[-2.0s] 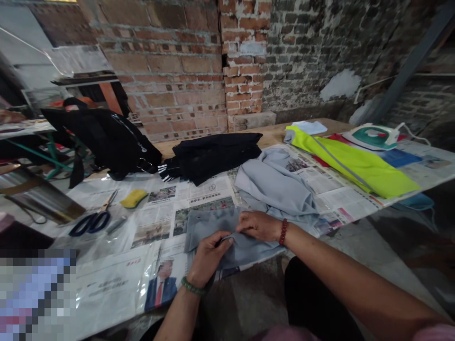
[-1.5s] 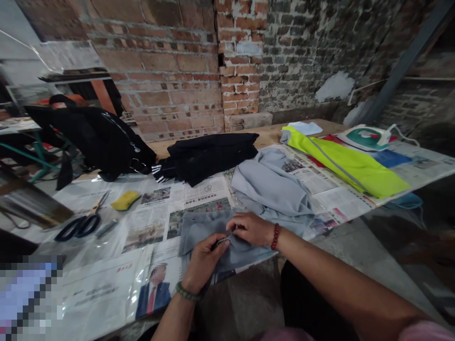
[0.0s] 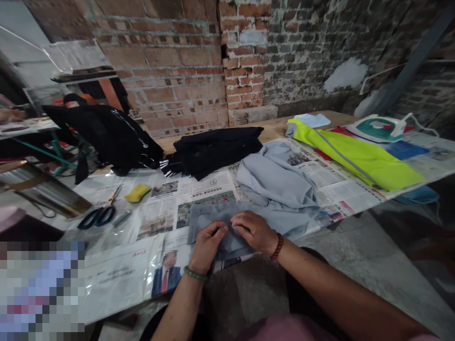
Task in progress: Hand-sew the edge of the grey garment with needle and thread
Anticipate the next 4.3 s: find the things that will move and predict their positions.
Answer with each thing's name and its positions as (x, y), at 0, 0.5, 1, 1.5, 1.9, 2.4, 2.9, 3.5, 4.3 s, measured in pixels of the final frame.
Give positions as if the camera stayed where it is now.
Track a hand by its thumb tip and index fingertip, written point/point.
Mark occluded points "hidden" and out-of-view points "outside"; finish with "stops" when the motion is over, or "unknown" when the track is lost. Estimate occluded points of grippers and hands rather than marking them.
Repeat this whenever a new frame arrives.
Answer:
sewing needle with thread: (230, 224) (230, 226) (230, 220) (269, 183) (313, 176) (342, 169) (310, 186) (234, 232) (232, 233)
right hand: (235, 228)/(232, 230) (233, 231)/(230, 229) (239, 221)/(234, 221) (271, 186)/(272, 186) (313, 179)/(315, 179) (337, 177)/(339, 177) (308, 192)/(308, 191) (242, 240)/(238, 244) (239, 236)/(234, 242)

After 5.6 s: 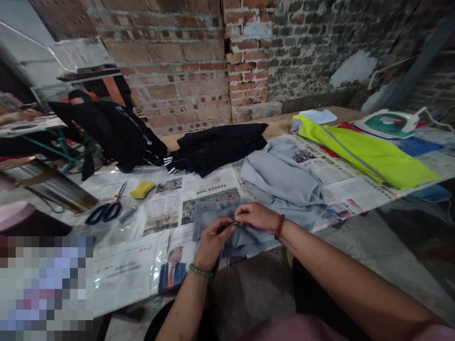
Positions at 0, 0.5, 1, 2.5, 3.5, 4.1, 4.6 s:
sewing needle with thread: (235, 222) (239, 199) (243, 172) (236, 198) (242, 198) (251, 200) (253, 201)
left hand: (234, 227)/(233, 225) (234, 226)/(234, 227) (233, 226)/(234, 228) (234, 226)/(234, 227) (205, 246)/(220, 238) (211, 238)/(226, 228) (241, 230)/(241, 222)
right hand: (236, 219)/(236, 220) (238, 204)/(240, 206) (244, 174)/(246, 175) (240, 201)/(237, 201) (244, 202)/(244, 206) (257, 205)/(252, 205) (257, 202)/(254, 204)

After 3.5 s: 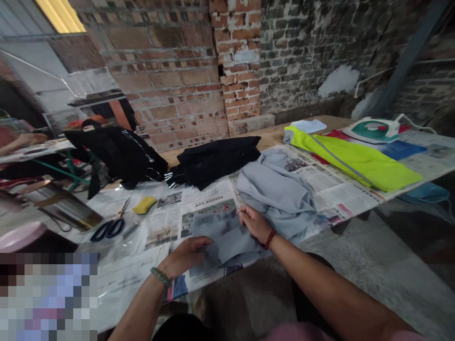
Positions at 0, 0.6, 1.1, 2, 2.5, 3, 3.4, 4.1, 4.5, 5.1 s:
sewing needle with thread: (238, 209) (246, 211) (248, 211) (237, 229) (238, 230) (238, 234) (238, 227) (241, 228) (235, 236) (235, 236)
left hand: (204, 257)/(218, 248) (210, 249)/(224, 239) (238, 240)/(238, 232) (236, 235)/(238, 241) (236, 236)/(238, 242) (238, 236)/(239, 242) (237, 237)/(240, 240) (234, 236)/(235, 242) (234, 237)/(235, 245) (235, 237)/(237, 246)
right hand: (240, 212)/(240, 216) (252, 215)/(248, 215) (252, 212)/(250, 214) (243, 227)/(239, 230) (246, 229)/(241, 233) (244, 231)/(240, 235) (243, 226)/(235, 228) (244, 232)/(239, 226) (236, 240)/(236, 237) (242, 244)/(238, 245)

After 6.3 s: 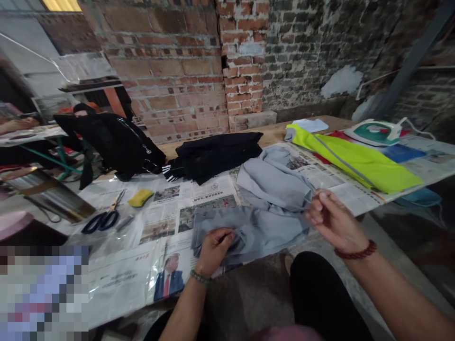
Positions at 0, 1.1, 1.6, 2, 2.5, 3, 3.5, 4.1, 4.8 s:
sewing needle with thread: (318, 189) (235, 243) (235, 242) (235, 241) (235, 237) (242, 204) (229, 234) (229, 225) (238, 181)
right hand: (316, 198)/(316, 198) (243, 246)/(239, 250) (241, 248)/(238, 251) (242, 247)/(239, 251) (242, 245)/(237, 242) (244, 211)/(243, 214) (231, 236)/(228, 235) (229, 225)/(230, 223) (236, 185)/(239, 185)

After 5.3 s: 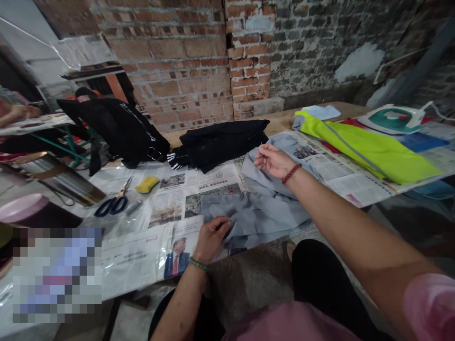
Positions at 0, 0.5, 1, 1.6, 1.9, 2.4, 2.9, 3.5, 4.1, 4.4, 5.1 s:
sewing needle with thread: (259, 147) (276, 137) (272, 143) (275, 139) (235, 188) (259, 188) (264, 188) (256, 185) (240, 210) stops
left hand: (232, 223)/(233, 224) (232, 223)/(233, 224) (232, 222)/(233, 223) (232, 222)/(232, 222) (235, 217)/(233, 218) (236, 226)/(235, 227) (224, 221)/(232, 212) (240, 217)/(239, 216) stops
right hand: (258, 149)/(260, 150) (272, 137)/(275, 140) (268, 143)/(271, 147) (273, 144)/(274, 144) (240, 191)/(238, 194) (263, 192)/(259, 193) (266, 189)/(265, 190) (258, 187)/(254, 187) (248, 209)/(242, 215) (248, 210)/(242, 216) (245, 209)/(240, 206)

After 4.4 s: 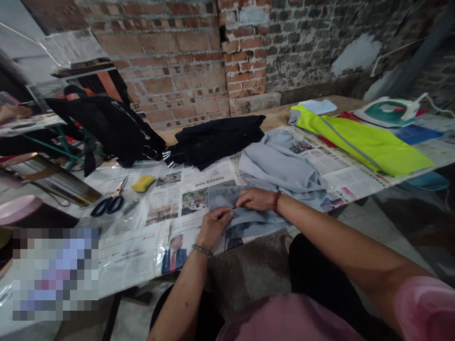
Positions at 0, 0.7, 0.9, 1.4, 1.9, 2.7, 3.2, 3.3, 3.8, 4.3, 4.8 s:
sewing needle with thread: (234, 208) (234, 205) (233, 201) (244, 195) (230, 208) (248, 152) (281, 130) (285, 128) (270, 155) (264, 188) (242, 219)
left hand: (234, 213)/(234, 213) (234, 214)/(235, 213) (234, 214)/(234, 213) (231, 212)/(231, 208) (230, 212)/(229, 205) (231, 213)/(228, 203) (230, 213)/(228, 203) (231, 213)/(229, 203) (230, 215)/(228, 203) (232, 221)/(234, 216) (230, 220)/(233, 219)
right hand: (243, 206)/(237, 212) (240, 205)/(235, 202) (238, 209)/(233, 202) (246, 200)/(242, 199) (232, 211)/(231, 213) (245, 158)/(248, 159) (277, 134)/(280, 137) (281, 131)/(284, 135) (268, 160)/(271, 164) (264, 189)/(264, 191) (246, 224)/(243, 226)

